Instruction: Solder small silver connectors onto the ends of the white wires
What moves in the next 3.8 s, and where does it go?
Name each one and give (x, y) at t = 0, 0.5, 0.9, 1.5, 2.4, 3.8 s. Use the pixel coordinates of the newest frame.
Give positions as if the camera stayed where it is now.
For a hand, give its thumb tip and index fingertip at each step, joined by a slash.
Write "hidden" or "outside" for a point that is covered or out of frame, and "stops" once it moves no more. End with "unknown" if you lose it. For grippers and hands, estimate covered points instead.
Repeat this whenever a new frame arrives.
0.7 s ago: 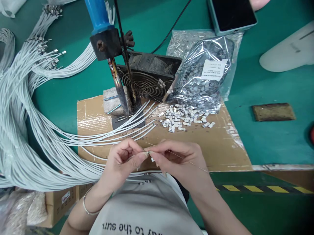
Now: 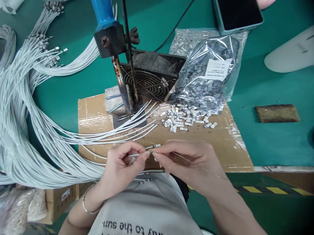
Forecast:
white wire: (132, 155) (130, 157) (128, 151) (128, 148) (127, 146) (124, 141)
small silver connector: (155, 158) (148, 153) (145, 144) (146, 142) (143, 139) (144, 133)
thin solder wire: (187, 160) (174, 160) (171, 159) (177, 151) (186, 150) (183, 155)
left hand: (145, 152)/(144, 159) (145, 145)/(143, 158) (143, 139)/(141, 145) (141, 142)/(140, 146) (140, 140)/(139, 143) (138, 137)/(138, 138)
right hand: (153, 154)/(149, 160) (149, 148)/(148, 154) (148, 146)/(139, 143) (148, 141)/(142, 142) (155, 137)/(154, 140) (163, 132)/(159, 133)

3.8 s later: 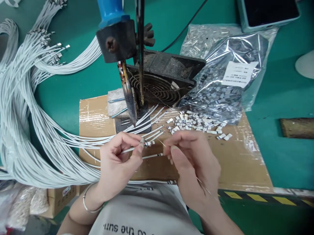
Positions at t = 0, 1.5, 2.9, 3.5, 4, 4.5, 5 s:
white wire: (127, 151) (118, 136) stops
small silver connector: (150, 143) (137, 126) stops
thin solder wire: (195, 175) (178, 157) (175, 160) stops
left hand: (142, 147)/(142, 149) (133, 129)/(131, 133) (131, 129)/(130, 133) (131, 130)/(131, 133) (133, 130)/(131, 134) stops
right hand: (171, 144)/(166, 145) (148, 137)/(153, 142) (148, 138)/(151, 144) (147, 137)/(150, 142) stops

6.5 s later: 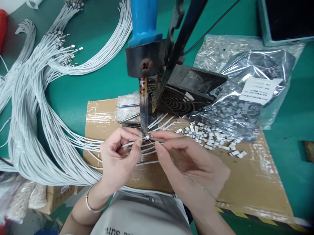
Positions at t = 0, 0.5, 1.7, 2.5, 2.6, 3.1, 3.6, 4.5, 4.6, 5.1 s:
white wire: (127, 145) (127, 144) (126, 144) (127, 144) (127, 144) (129, 153) (137, 171) (137, 187) (135, 189) (135, 189)
small silver connector: (147, 136) (147, 137) (147, 136) (146, 138) (147, 138) (151, 145) (161, 165) (166, 195) (171, 186) (171, 186)
thin solder wire: (187, 175) (188, 175) (185, 175) (185, 175) (186, 175) (187, 153) (187, 168) (265, 190) (295, 199) (258, 195)
white wire: hidden hidden hidden hidden hidden hidden (140, 151) (140, 151) (140, 151) (137, 171)
left hand: (142, 140)/(140, 144) (141, 140)/(141, 143) (140, 139)/(140, 143) (140, 139)/(140, 143) (140, 139)/(140, 143) (143, 147)/(145, 152) (151, 166)/(152, 172) (133, 180)/(134, 178) (123, 165)/(123, 155) (115, 165)/(117, 168)
right hand: (157, 145)/(158, 152) (156, 146)/(158, 152) (155, 146)/(157, 152) (155, 146)/(156, 152) (156, 145)/(156, 152) (197, 140)/(184, 146) (171, 161)/(168, 175) (300, 176)/(233, 169) outside/(269, 192) (203, 151)/(203, 152)

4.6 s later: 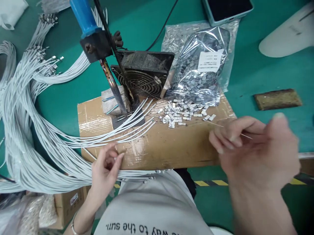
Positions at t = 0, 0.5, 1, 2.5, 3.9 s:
thin solder wire: (238, 133) (225, 145) (218, 149) (176, 152) (172, 145)
white wire: (132, 138) (131, 153) (133, 150) (130, 152) (129, 149)
small silver connector: hidden (181, 124) (184, 126) (146, 151) (148, 146)
left hand: (119, 154)/(118, 145) (111, 154)/(112, 155) (147, 146)/(146, 151) (146, 148)/(139, 157) (140, 143)/(141, 145)
right hand: (264, 108)/(225, 136) (182, 123)/(182, 124) (182, 126)/(181, 126) (145, 150)/(146, 156) (147, 143)/(140, 144)

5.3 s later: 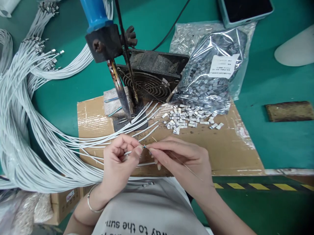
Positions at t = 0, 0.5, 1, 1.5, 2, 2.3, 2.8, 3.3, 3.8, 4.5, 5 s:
thin solder wire: (183, 164) (175, 158) (172, 164) (193, 156) (180, 152) (179, 151) (180, 153) (188, 162) (179, 156) (179, 150) (178, 149)
white wire: (128, 153) (129, 153) (130, 156) (125, 149) (127, 151) (127, 150) (127, 150) (122, 144) (117, 138) (117, 133) (116, 133)
small silver connector: (147, 148) (147, 150) (145, 152) (139, 143) (147, 144) (146, 144) (145, 144) (141, 136) (136, 127) (134, 123) (134, 122)
left hand: (141, 145)/(139, 150) (140, 144)/(139, 149) (141, 143)/(137, 150) (138, 142)/(136, 147) (141, 147)/(142, 151) (141, 146)/(141, 148) (140, 145)/(141, 149) (136, 138)/(136, 142) (132, 131)/(131, 134) (131, 127)/(129, 129) (129, 125)/(127, 128)
right hand: (149, 149)/(146, 149) (147, 148)/(145, 148) (146, 150)/(142, 154) (162, 142)/(159, 143) (148, 141)/(147, 143) (147, 141)/(146, 142) (147, 142)/(145, 142) (167, 133)/(157, 118) (150, 133)/(152, 141) (147, 130)/(151, 138) (145, 130)/(149, 136)

